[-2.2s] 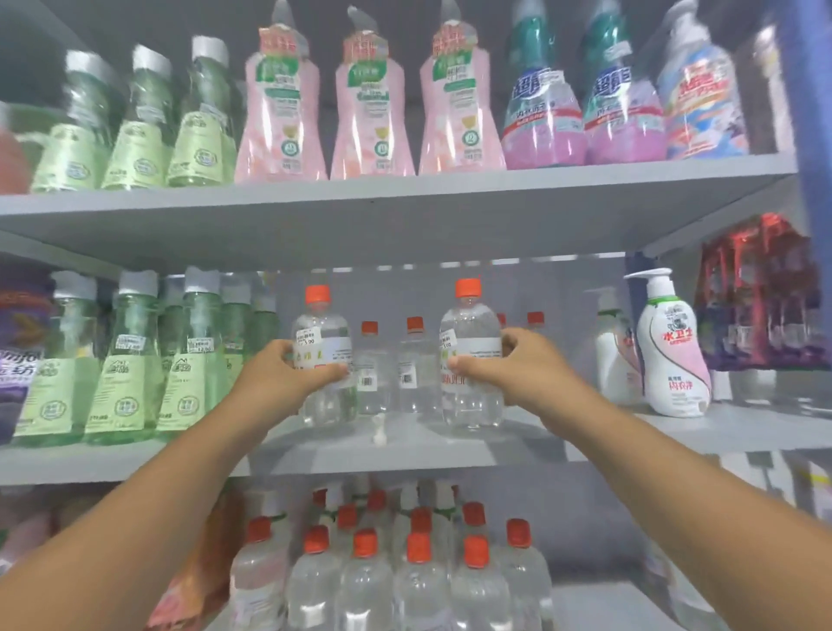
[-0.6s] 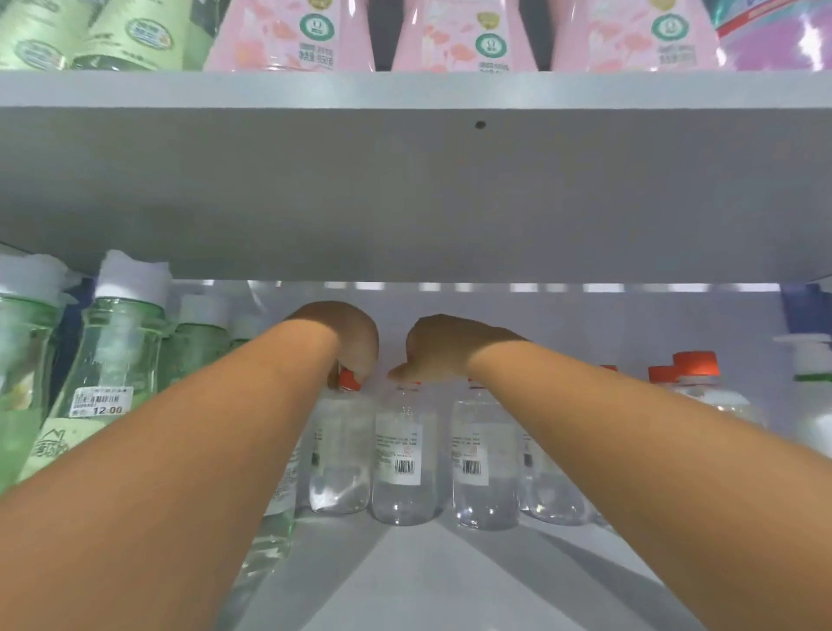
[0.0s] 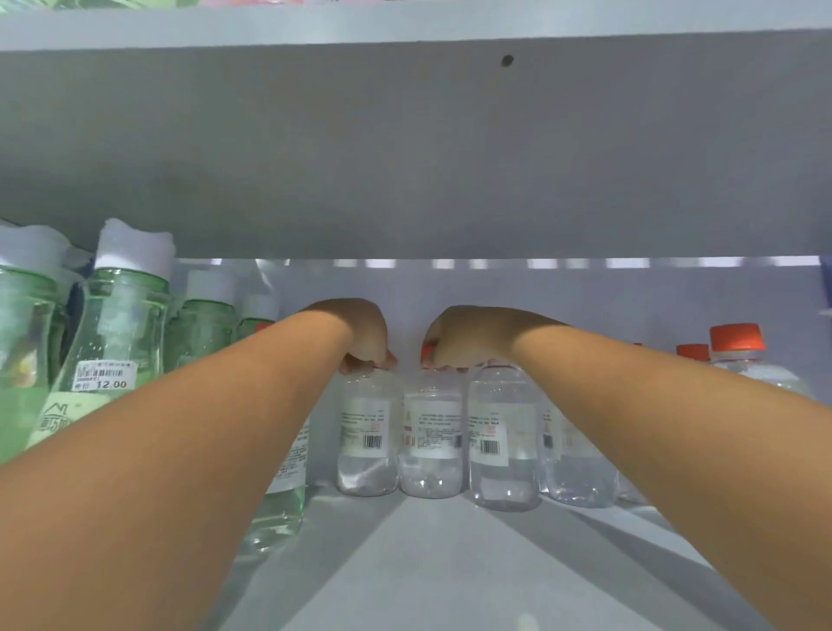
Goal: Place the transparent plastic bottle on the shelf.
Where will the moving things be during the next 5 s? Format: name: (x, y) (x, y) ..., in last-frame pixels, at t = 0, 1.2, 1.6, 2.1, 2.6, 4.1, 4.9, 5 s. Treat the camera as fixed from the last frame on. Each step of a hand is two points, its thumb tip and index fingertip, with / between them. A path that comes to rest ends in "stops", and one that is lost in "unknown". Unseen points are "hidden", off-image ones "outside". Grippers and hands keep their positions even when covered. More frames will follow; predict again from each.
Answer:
clear bottle with red cap: (754, 375) (754, 375) (754, 375) (754, 375) (795, 446) (789, 453) stops
clear bottle with red cap: (368, 427) (371, 430) (372, 429) (384, 454) stops
clear bottle with red cap: (576, 445) (576, 445) (576, 445) (576, 445) (576, 445) (569, 434) (561, 429) (561, 429)
left hand: (389, 364)/(371, 369) (389, 367)/(364, 371) (392, 367)/(365, 370) (539, 324)/(515, 311) (527, 377)/(505, 344) (502, 355)/(498, 354) (502, 356)/(491, 349) (501, 355)/(492, 347)
right hand: (424, 357)/(444, 369) (424, 359)/(437, 370) (426, 359)/(436, 372) (632, 287)/(647, 279) (800, 424)/(780, 377) (550, 359)/(566, 371) (545, 356)/(564, 373) (545, 353)/(568, 372)

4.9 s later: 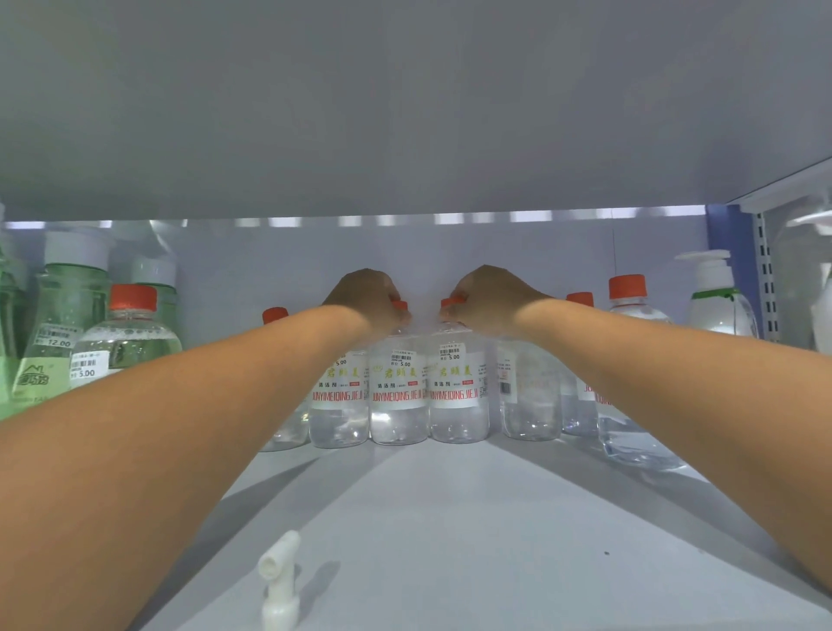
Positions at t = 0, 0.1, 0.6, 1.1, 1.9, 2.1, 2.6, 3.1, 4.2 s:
clear bottle with red cap: (640, 384) (640, 384) (640, 384) (625, 374) (348, 419) (348, 419) hidden hidden hidden
clear bottle with red cap: (529, 383) (529, 383) (529, 383) (529, 383) (529, 383) (540, 370) (530, 372) (519, 371) (517, 373)
clear bottle with red cap: (580, 384) (580, 384) (580, 384) (580, 384) (610, 368) (615, 368) (611, 369) (610, 369) (617, 369)
left hand: (404, 312)/(397, 306) (403, 311)/(398, 303) (406, 285)/(393, 270) (457, 340)/(440, 333) (479, 280)/(469, 267) (513, 303)/(523, 304) (502, 314)/(502, 319) (501, 306)/(490, 319) (511, 309)/(499, 315)
right hand: (445, 309)/(464, 325) (446, 307)/(467, 324) (441, 308)/(456, 306) (579, 354)/(623, 338) (575, 303)/(574, 305) (576, 307)/(578, 318) (557, 311)/(565, 319) (562, 309)/(564, 319) (548, 326)/(566, 338)

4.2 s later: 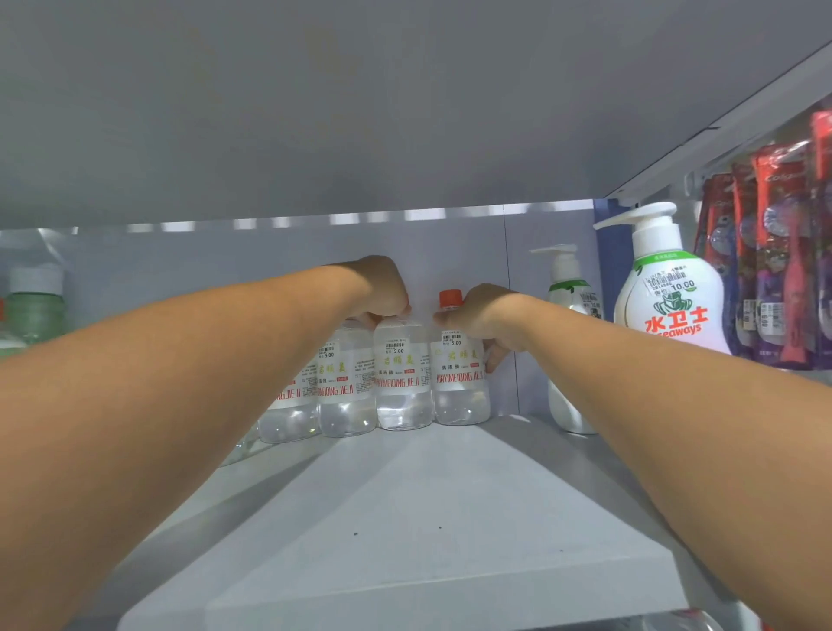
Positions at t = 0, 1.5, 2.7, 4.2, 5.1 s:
clear bottle with red cap: outside outside (105, 396) (103, 394) (5, 422)
clear bottle with red cap: hidden (190, 387) (167, 390) (162, 390) (136, 392)
left hand: (402, 306)/(387, 312) (224, 321)/(213, 288) (108, 357)/(106, 334) (108, 424)/(98, 395) outside
right hand: (432, 321)/(458, 332) (328, 307)/(339, 311) (156, 339)/(180, 308) (163, 411)/(195, 386) outside

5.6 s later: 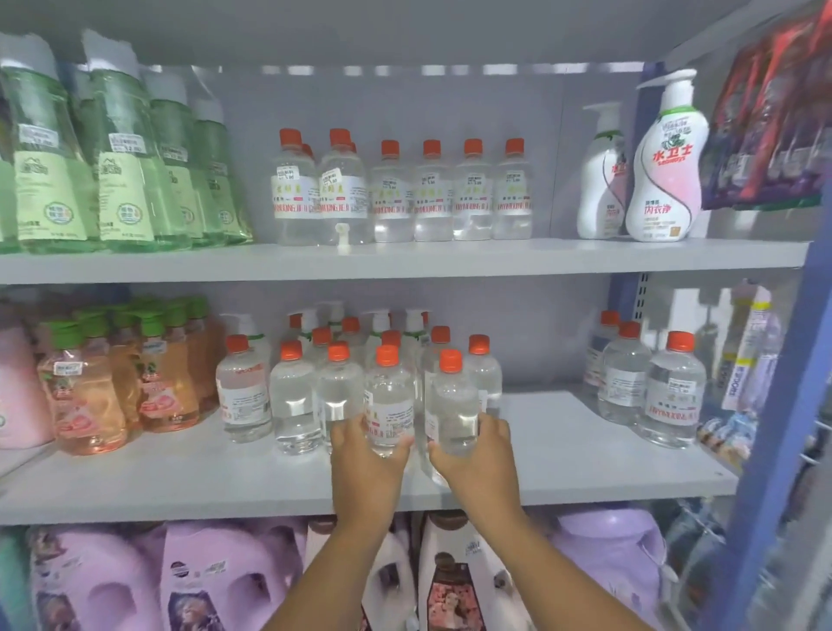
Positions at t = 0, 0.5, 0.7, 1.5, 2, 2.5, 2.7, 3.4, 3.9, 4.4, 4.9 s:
clear bottle with red cap: (389, 402) (397, 421) (411, 449) (388, 179) (396, 192) stops
clear bottle with red cap: (451, 414) (494, 425) (533, 416) (472, 180) (446, 191) (440, 193) (439, 193) (436, 197) (435, 196) (436, 195) (437, 187)
left hand: (411, 433)/(371, 414) (429, 445)/(382, 415) (455, 492)/(400, 443) (419, 212)/(403, 182) (424, 165)/(400, 130) (413, 173)/(392, 142) (402, 143)/(391, 145) (395, 141)/(392, 147) (396, 134)/(399, 136) (397, 134)/(400, 132) (295, 104)/(285, 95)
right hand: (427, 441)/(458, 415) (473, 457)/(492, 433) (508, 464)/(521, 422) (448, 206)/(465, 202) (429, 215)/(436, 207) (422, 211)/(436, 213) (423, 167)/(458, 194) (424, 134)/(428, 138) (422, 136)/(432, 145) (429, 137)/(428, 138) (425, 107)/(428, 108)

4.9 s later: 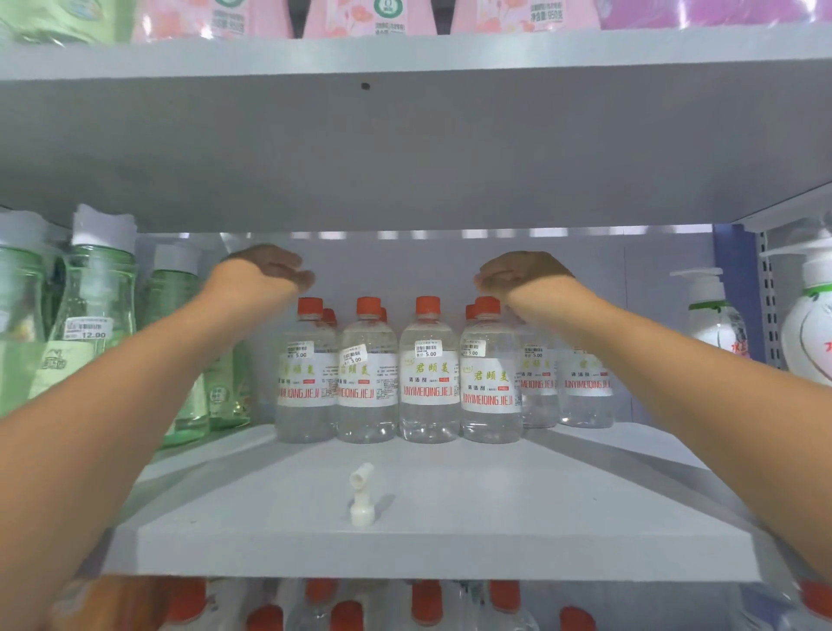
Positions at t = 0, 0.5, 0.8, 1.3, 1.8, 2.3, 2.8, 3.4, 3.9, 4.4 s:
clear bottle with red cap: outside outside outside outside outside outside hidden (645, 388) (582, 376) (562, 376)
clear bottle with red cap: outside outside outside outside outside outside outside (792, 385) (662, 374) (634, 376)
left hand: (318, 273)/(308, 263) (316, 347)/(301, 325) (319, 349)/(302, 324) (312, 318)/(262, 282) outside outside unknown
right hand: (474, 274)/(476, 273) (420, 305)/(423, 309) (411, 308)/(418, 298) (492, 357)/(498, 319) outside outside outside (725, 355)/(733, 351) (621, 363)/(654, 319) (600, 311)/(618, 319)

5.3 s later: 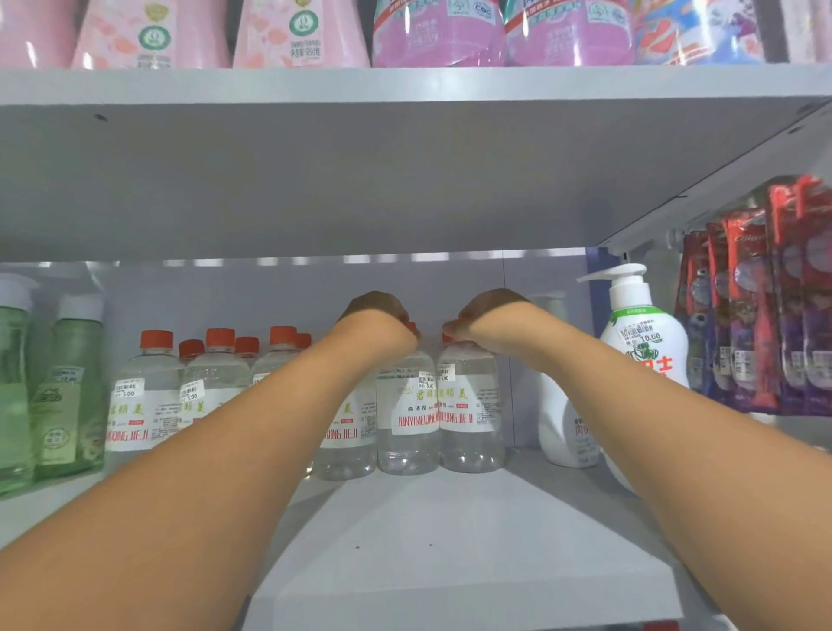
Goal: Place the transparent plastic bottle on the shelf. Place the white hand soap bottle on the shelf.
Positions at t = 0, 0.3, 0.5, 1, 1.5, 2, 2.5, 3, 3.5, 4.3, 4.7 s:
clear bottle with red cap: (347, 423) (347, 423) (347, 423) (347, 423) (347, 423) (336, 404) (343, 398) stops
white pump soap bottle: (642, 364) (642, 364) (642, 364) (642, 364) (642, 364) (642, 364) (642, 364) (618, 393) (471, 400) hidden outside
white pump soap bottle: (567, 410) (567, 410) (567, 410) (567, 410) (567, 410) (567, 410) (567, 410) (567, 410) (577, 390) outside outside
left hand: (415, 332)/(403, 332) (424, 330)/(405, 333) (415, 331)/(407, 329) (415, 331)/(409, 322) (299, 286)/(302, 279) (169, 398)/(150, 355) (174, 322)/(136, 288) (566, 373)/(509, 358) (504, 418)/(471, 384) unknown
right hand: (448, 330)/(465, 344) (450, 328)/(465, 339) (448, 331)/(462, 339) (448, 330)/(461, 331) (411, 282)/(415, 277) (318, 399)/(340, 323) (370, 328)/(398, 277) (593, 372)/(598, 372) (546, 378)/(583, 368) unknown

